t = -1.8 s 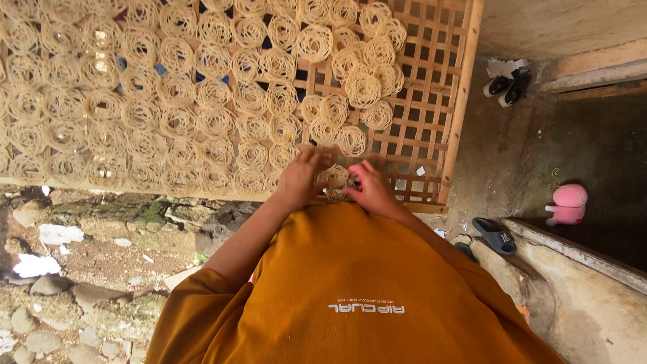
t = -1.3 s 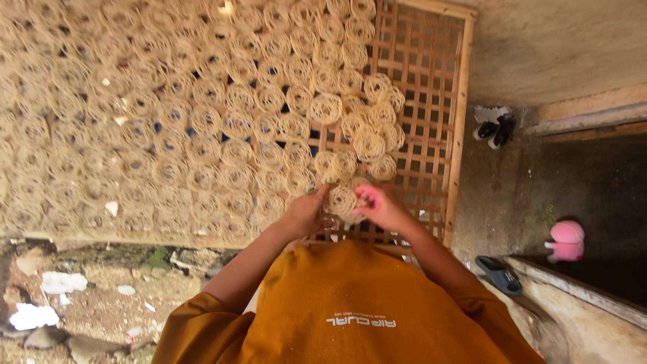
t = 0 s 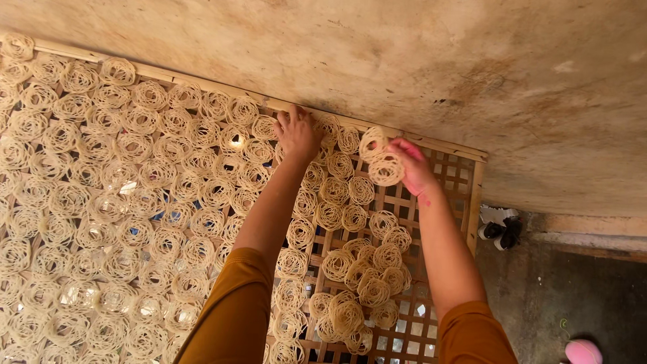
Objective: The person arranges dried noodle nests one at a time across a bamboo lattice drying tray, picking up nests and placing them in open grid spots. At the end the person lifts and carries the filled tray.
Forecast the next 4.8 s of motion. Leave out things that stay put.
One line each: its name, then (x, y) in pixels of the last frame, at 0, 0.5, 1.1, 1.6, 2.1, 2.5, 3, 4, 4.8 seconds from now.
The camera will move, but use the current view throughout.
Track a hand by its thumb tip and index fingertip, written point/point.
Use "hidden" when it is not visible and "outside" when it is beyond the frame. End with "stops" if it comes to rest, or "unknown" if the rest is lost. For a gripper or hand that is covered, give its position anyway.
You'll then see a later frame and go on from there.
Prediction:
dried noodle nest: (386, 169) (395, 192) (408, 191) (398, 207) (398, 207) (398, 207) (398, 207) hidden hidden
dried noodle nest: (373, 145) (382, 173) (381, 182) hidden hidden hidden hidden hidden hidden
dried noodle nest: (326, 134) (350, 138) (370, 131) (370, 131) (370, 131) (370, 131) (370, 131) (370, 131) hidden
dried noodle nest: hidden hidden hidden (360, 187) (375, 179) (397, 179) stops
dried noodle nest: hidden hidden hidden hidden hidden hidden (334, 186) (398, 183) (379, 212)
dried noodle nest: hidden hidden hidden hidden hidden hidden hidden (331, 189) (312, 177)
left hand: (326, 132)/(302, 110) (342, 128)/(341, 129) (386, 178)/(387, 170) (331, 152)/(321, 123) (311, 148)/(311, 119) (322, 141)/(316, 127) (320, 167)/(320, 136) (332, 186)/(329, 185) (295, 190)/(278, 160)
right hand: (391, 144)/(388, 148) (389, 183)/(387, 164) (393, 188)/(395, 177) (355, 196)/(364, 183) (380, 171)/(383, 163) (338, 174)/(344, 162) (344, 183)/(339, 170) (405, 179)/(411, 174) (319, 185)/(323, 161)

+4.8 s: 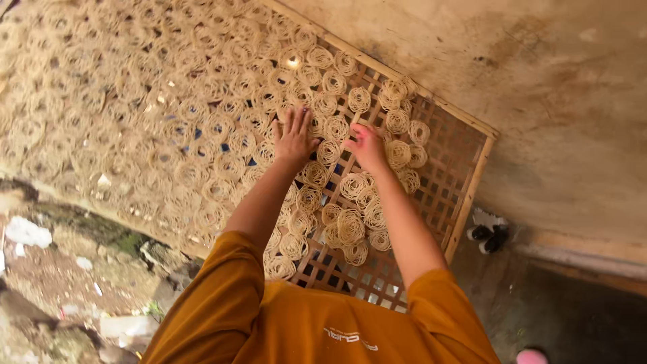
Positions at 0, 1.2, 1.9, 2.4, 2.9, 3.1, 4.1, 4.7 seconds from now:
dried noodle nest: hidden hidden hidden hidden hidden hidden (309, 79) (323, 63)
left hand: (317, 140)/(309, 109) (321, 156)/(324, 144) (321, 116)/(315, 119) (324, 103)/(333, 93) (323, 101)/(334, 96) (323, 94)/(329, 91) (320, 102)/(323, 93) (323, 63)/(324, 65)
right hand: (341, 138)/(349, 118) (330, 172)/(337, 167) (373, 104)/(379, 99) (355, 93)/(353, 85) (328, 126)/(341, 111) (333, 123)/(339, 112) (317, 125)/(322, 126) (350, 116)/(360, 111)

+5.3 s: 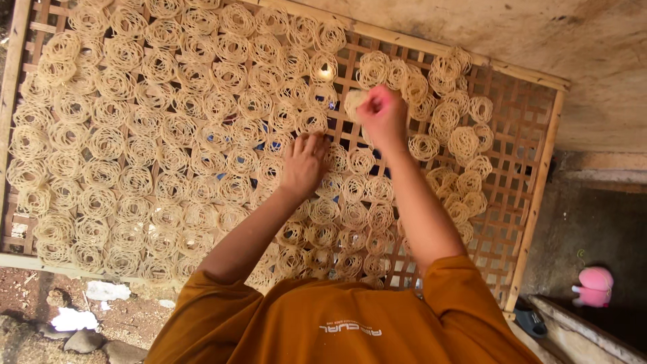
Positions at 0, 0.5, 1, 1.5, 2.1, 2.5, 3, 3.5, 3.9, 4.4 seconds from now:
dried noodle nest: (358, 104) (374, 129) (374, 129) (374, 129) (374, 129) hidden hidden hidden hidden hidden
dried noodle nest: hidden (334, 156) (349, 123) (344, 125) (344, 125) hidden hidden hidden hidden hidden
dried noodle nest: hidden (379, 182) (379, 182) (385, 192) (397, 215) (385, 153) (386, 139) stops
dried noodle nest: hidden hidden hidden hidden hidden hidden hidden (372, 245) (406, 225) (413, 228)
left hand: (325, 161)/(325, 141) (337, 152)/(331, 145) (341, 137)/(341, 125) (330, 171)/(331, 170) (355, 170)/(363, 167) (370, 199)/(362, 164) (382, 216)/(386, 213) (362, 185)/(358, 148) (350, 204)/(348, 173) (343, 197)/(350, 191)
right hand: (362, 104)/(366, 104) (352, 164)/(356, 157) (404, 146)/(415, 134) (380, 192)/(388, 186) (395, 207)/(401, 202) (388, 162)/(403, 134) (392, 209)/(401, 204) (368, 231)/(391, 205) (400, 224)/(409, 210) (354, 267)/(358, 253)

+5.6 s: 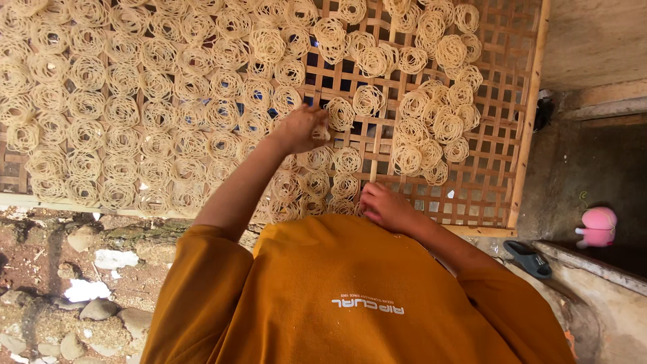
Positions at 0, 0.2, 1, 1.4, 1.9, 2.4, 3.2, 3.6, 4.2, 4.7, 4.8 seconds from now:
dried noodle nest: (347, 160) (348, 161) (390, 117) (382, 125) (382, 125) (382, 125) hidden hidden hidden hidden hidden
dried noodle nest: (318, 131) (312, 139) (336, 114) stops
dried noodle nest: hidden hidden hidden (325, 177) (326, 179) (325, 147) (334, 139) stops
dried noodle nest: hidden hidden hidden hidden hidden hidden (346, 211) (346, 211) (349, 206) (357, 172) (357, 172)
dried noodle nest: hidden hidden hidden hidden hidden hidden hidden (363, 211) (380, 172) stops
left hand: (325, 143)/(322, 127) (314, 144)/(317, 136) (319, 145)/(309, 141) (319, 171)/(318, 164) (310, 179)/(308, 177) (328, 149)/(326, 132) (327, 217)/(340, 202) (335, 225)/(337, 218) (333, 214)/(336, 211) (310, 231)/(316, 205) (307, 227)/(314, 211)
right hand: (365, 213)/(366, 204) (349, 179)/(354, 157) (404, 120)/(405, 116) (342, 202)/(334, 189) (367, 189)/(358, 185) (353, 156)/(348, 148) (366, 213)/(363, 203) (371, 208)/(369, 199) (369, 214)/(376, 185) (329, 222)/(323, 199) (324, 226)/(322, 209)

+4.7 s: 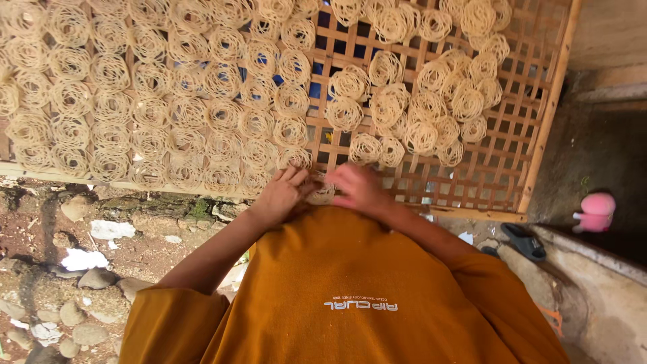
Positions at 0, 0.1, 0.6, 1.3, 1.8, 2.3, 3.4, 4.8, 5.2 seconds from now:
dried noodle nest: hidden hidden outside outside outside (333, 20) hidden hidden hidden
dried noodle nest: hidden hidden hidden hidden hidden hidden outside (297, 5) outside
left hand: (312, 209)/(319, 183) (308, 205)/(316, 189) (322, 197)/(310, 186) (346, 163)/(350, 130) (261, 58)/(242, 18) (251, 60)/(236, 27) outside (290, 1)/outside outside
right hand: (332, 201)/(326, 177) (326, 204)/(325, 188) (326, 184)/(331, 184) (368, 123)/(376, 87) (369, 38)/(382, 11) (333, 36)/(344, 18) outside (328, 51)/(332, 53) (338, 27)/(338, 31)

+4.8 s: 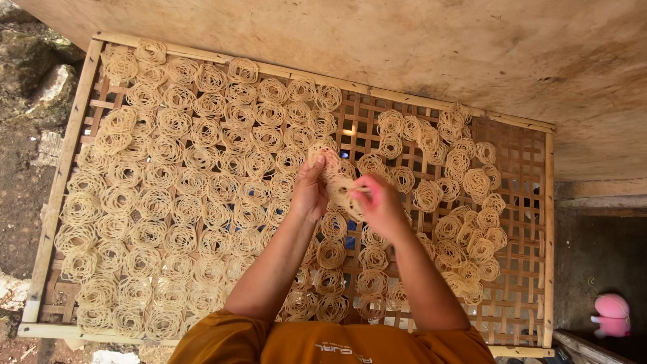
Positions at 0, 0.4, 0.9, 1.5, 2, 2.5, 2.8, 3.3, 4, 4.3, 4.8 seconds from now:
dried noodle nest: (326, 159) (340, 154) hidden hidden hidden hidden hidden hidden hidden hidden hidden
dried noodle nest: (328, 97) (328, 97) (328, 97) (331, 104) (338, 123) (329, 130) (395, 125) (387, 127) stops
left hand: (320, 156)/(324, 151) (335, 146)/(341, 138) (340, 133)/(335, 127) (303, 90)/(296, 89) (301, 109)/(297, 97) (305, 127)/(303, 103) (313, 129)/(309, 99) (309, 97)/(310, 90) (308, 129)/(302, 111) (306, 156)/(305, 148) (297, 136)/(297, 125)
right hand: (351, 192)/(355, 193) (361, 177)/(361, 179) (404, 143)/(417, 147) (334, 102)/(341, 94) (339, 124)/(340, 116) (328, 136)/(332, 122) (396, 129)/(396, 109) (328, 155)/(328, 145) (326, 161)/(326, 161) (332, 149)/(336, 148) (331, 144)/(332, 134)

